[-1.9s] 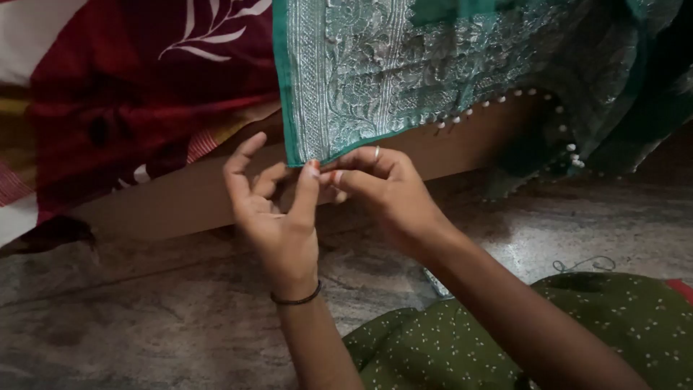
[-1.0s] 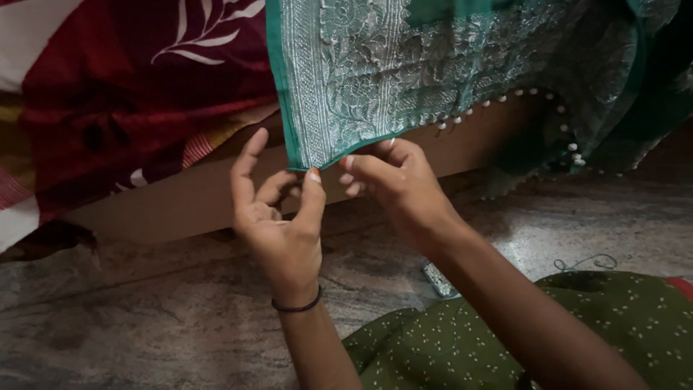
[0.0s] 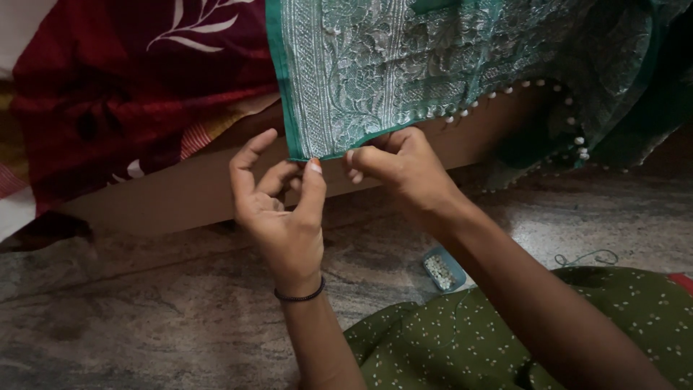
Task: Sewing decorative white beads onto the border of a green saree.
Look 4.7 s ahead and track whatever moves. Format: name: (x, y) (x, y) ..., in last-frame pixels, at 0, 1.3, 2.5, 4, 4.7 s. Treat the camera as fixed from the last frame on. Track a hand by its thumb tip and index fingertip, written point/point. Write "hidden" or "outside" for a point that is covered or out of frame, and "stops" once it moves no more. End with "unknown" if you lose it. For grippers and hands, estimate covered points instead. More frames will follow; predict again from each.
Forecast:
green saree with silver border and white beads: (460, 60) (483, 37) (480, 38) (478, 46) (466, 45)
left hand: (313, 164)/(271, 132) (345, 160)/(296, 119) (354, 157)/(303, 105) (357, 151)/(304, 117) (381, 149)/(322, 99)
right hand: (354, 155)/(348, 167) (377, 154)/(367, 153) (374, 151)/(360, 158) (391, 142)/(388, 156) (392, 148)/(384, 157)

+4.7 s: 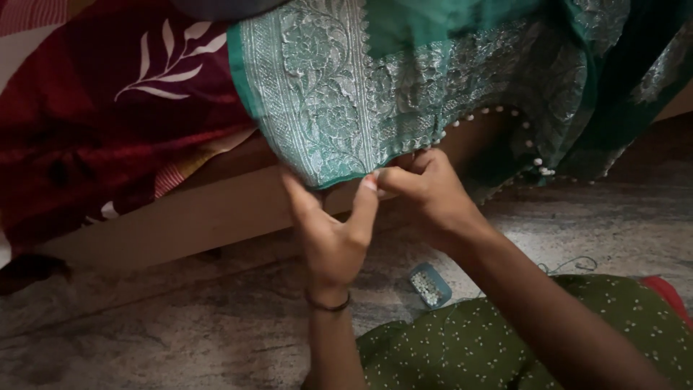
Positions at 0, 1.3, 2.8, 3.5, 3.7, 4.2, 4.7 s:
green saree with silver border and white beads: (444, 70) (460, 64) (443, 72) (443, 79) (440, 76) (417, 80) (419, 79)
left hand: (365, 181)/(299, 135) (359, 175)/(301, 134) (371, 176)/(352, 155) (371, 181)/(336, 156) (365, 183)/(329, 156) (278, 197)/(272, 194) (258, 209)/(259, 207)
right hand: (377, 176)/(370, 184) (390, 166)/(388, 166) (403, 192)/(385, 179) (396, 175)/(398, 169) (393, 174)/(398, 170) (420, 167)/(424, 169) (410, 175)/(411, 178)

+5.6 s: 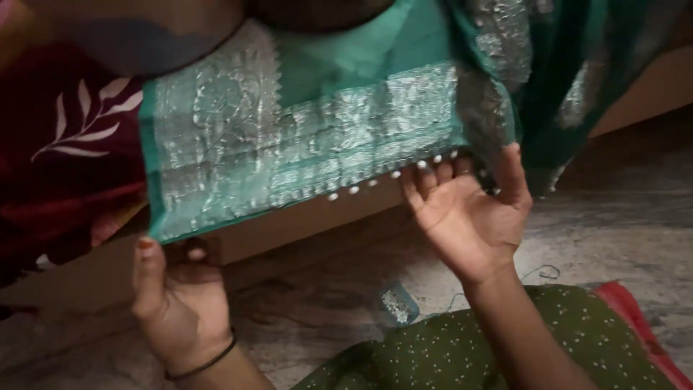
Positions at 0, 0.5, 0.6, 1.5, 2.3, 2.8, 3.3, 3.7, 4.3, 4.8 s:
green saree with silver border and white beads: (384, 103) (418, 94) (425, 97) (553, 173) (611, 258) (559, 243) (582, 252) (579, 249) (618, 260) (609, 267)
left hand: (145, 245)/(153, 235) (144, 252)/(153, 249) (148, 253)/(157, 252) (550, 337)/(621, 330) outside outside outside/(421, 321) outside/(617, 367) outside/(558, 384) outside
right hand: (518, 148)/(472, 163) (665, 157)/(610, 136) outside/(664, 156) outside outside outside outside outside/(690, 353) outside outside

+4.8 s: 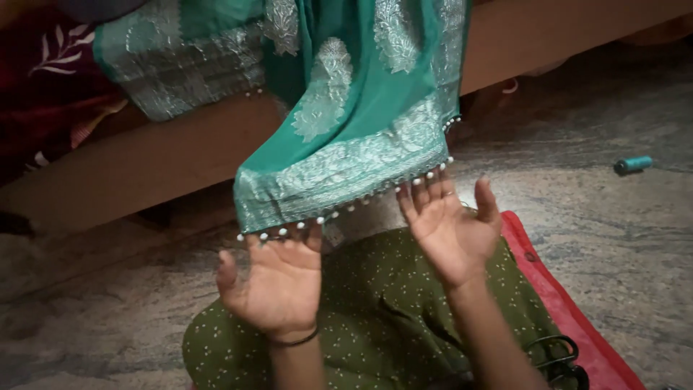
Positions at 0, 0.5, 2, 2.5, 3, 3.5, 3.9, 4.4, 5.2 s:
green saree with silver border and white beads: (346, 108) (339, 105) (306, 97) (305, 100) (293, 100) (318, 103) (308, 102) (292, 94) (284, 79)
left hand: (221, 260)/(247, 218) (165, 269)/(203, 228) (133, 269)/(176, 225) (142, 265)/(177, 211) (131, 242)/(166, 202) (186, 195)/(199, 183) (170, 192)/(180, 181) (100, 152)/(120, 133) (43, 149)/(67, 131)
right hand: (484, 177)/(445, 167) (512, 144)/(477, 134) (456, 109)/(429, 114) (459, 114)/(431, 115) (428, 95)/(422, 97) (444, 100)/(441, 103) (449, 99)/(447, 100) (497, 36)/(493, 45) (488, 46)/(482, 48)

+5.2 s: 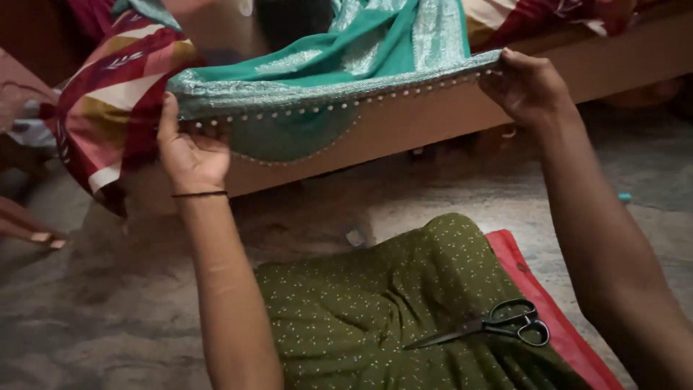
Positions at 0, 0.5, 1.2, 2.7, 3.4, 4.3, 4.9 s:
green saree with silver border and white beads: (341, 65) (352, 80) (363, 66) (399, 7) (367, 30) (361, 77) (362, 77)
left hand: (166, 100)/(180, 91) (291, 95)/(293, 105) (394, 83)/(387, 95) (350, 96)/(391, 91) (313, 136)/(345, 108) (332, 162)/(369, 132) (338, 161)/(372, 132)
right hand: (508, 52)/(502, 54) (430, 59)/(425, 63) (410, 73)/(401, 75) outside (339, 52)/(337, 49) (348, 50)/(348, 39) (354, 35)/(353, 27)

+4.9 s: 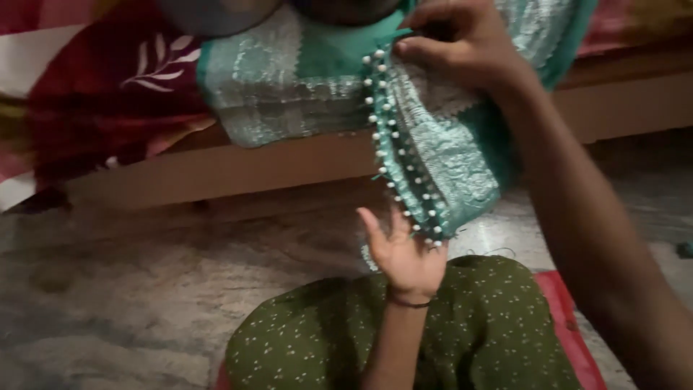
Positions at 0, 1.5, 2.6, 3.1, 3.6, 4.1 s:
green saree with silver border and white beads: (406, 108) (434, 107) (471, 53) (484, 58) (493, 53) (543, 38)
left hand: (361, 213)/(408, 177) (352, 201)/(403, 169) (376, 205)/(413, 190) (431, 194)/(450, 167) (464, 207)/(434, 164) (489, 174)/(467, 143)
right hand: (402, 50)/(402, 37) (403, 65)/(406, 54) (492, 70)/(485, 53) (581, 32)/(578, 10) outside outside

